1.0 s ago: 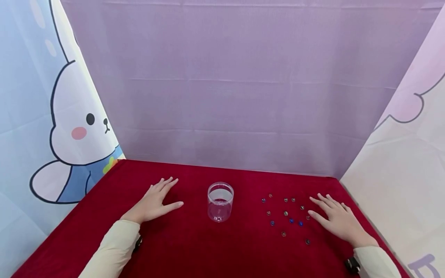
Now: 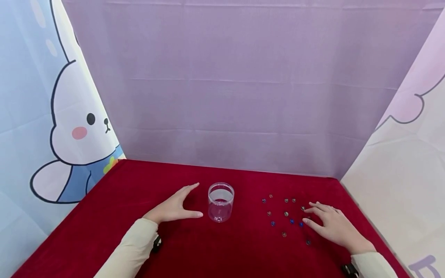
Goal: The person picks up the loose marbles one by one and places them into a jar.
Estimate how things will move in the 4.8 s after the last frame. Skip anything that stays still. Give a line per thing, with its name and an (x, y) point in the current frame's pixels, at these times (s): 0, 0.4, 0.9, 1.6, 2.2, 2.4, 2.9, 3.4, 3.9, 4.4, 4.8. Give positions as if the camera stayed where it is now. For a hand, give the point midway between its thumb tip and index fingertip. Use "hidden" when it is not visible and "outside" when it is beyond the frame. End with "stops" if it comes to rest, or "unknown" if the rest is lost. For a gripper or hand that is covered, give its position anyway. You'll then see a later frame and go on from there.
dark glass marble: (308, 242) (308, 242) (308, 242) (308, 242) (307, 241) (307, 240) (304, 234) (298, 227) (292, 220) (287, 216) (281, 212)
left hand: (198, 199) (206, 197) (212, 195) (218, 196) (221, 199) stops
right hand: (304, 218) (302, 223) (303, 230) (303, 240) (306, 245) (305, 244) (302, 238) (296, 231) (290, 223) (285, 219) (279, 216)

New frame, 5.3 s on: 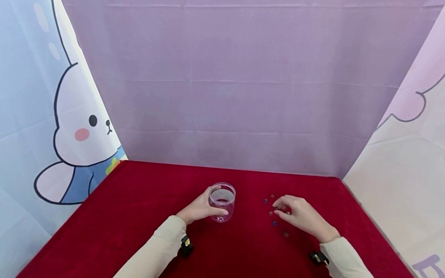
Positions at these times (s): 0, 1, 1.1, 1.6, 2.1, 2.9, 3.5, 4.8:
dark glass marble: (276, 208) (261, 202) (258, 201) (249, 196) (239, 193) (232, 191) hidden hidden
right hand: (275, 212) (259, 205) (257, 205) (246, 200) (237, 195) (230, 194) (232, 195) (257, 209)

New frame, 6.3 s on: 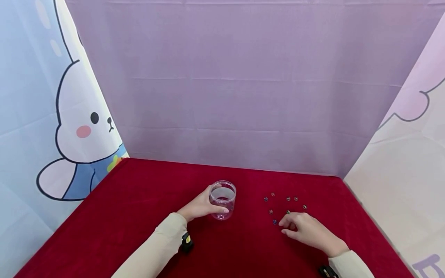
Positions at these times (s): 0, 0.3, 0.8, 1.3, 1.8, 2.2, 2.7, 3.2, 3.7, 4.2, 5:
amber glass marble: hidden hidden (286, 233) (285, 232) (282, 227) (278, 222) (274, 215) (267, 212) (260, 206) (253, 201) (241, 193)
right hand: (281, 231) (282, 235) (283, 236) (282, 235) (279, 230) (276, 225) (272, 219) (266, 215) (258, 210) (250, 204) (239, 196)

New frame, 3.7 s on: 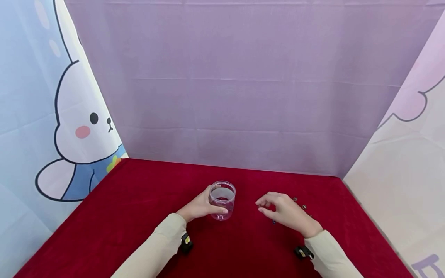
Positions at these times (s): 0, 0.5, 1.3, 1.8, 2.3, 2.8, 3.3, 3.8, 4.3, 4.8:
amber glass marble: (259, 206) (252, 201) (241, 194) (234, 189) (229, 187) hidden hidden hidden hidden hidden
right hand: (258, 210) (250, 204) (238, 197) (233, 192) (227, 189) (226, 188) (229, 189) (236, 192) (250, 197) (261, 204)

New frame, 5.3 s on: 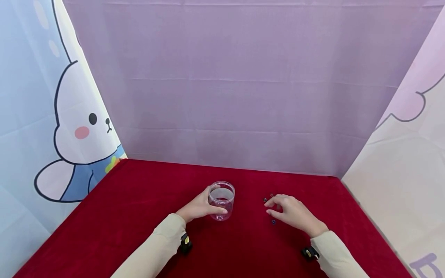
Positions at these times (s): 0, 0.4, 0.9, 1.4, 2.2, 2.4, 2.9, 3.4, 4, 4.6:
blue glass marble: (274, 222) (274, 222) (274, 222) (274, 221) (273, 219) (272, 217) (269, 213) (265, 208) (258, 201) (250, 196)
right hand: (267, 211) (270, 215) (271, 222) (271, 224) (271, 221) (270, 220) (267, 215) (263, 211) (256, 205) (248, 200)

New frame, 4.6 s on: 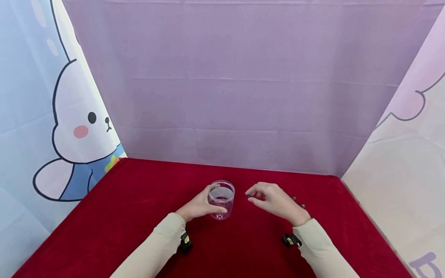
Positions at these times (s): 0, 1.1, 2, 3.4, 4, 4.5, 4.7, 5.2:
blue glass marble: (249, 196) (231, 190) (225, 213) stops
right hand: (247, 200) (229, 193) (227, 193) (254, 200) (265, 204) (268, 208) (269, 211) (267, 213)

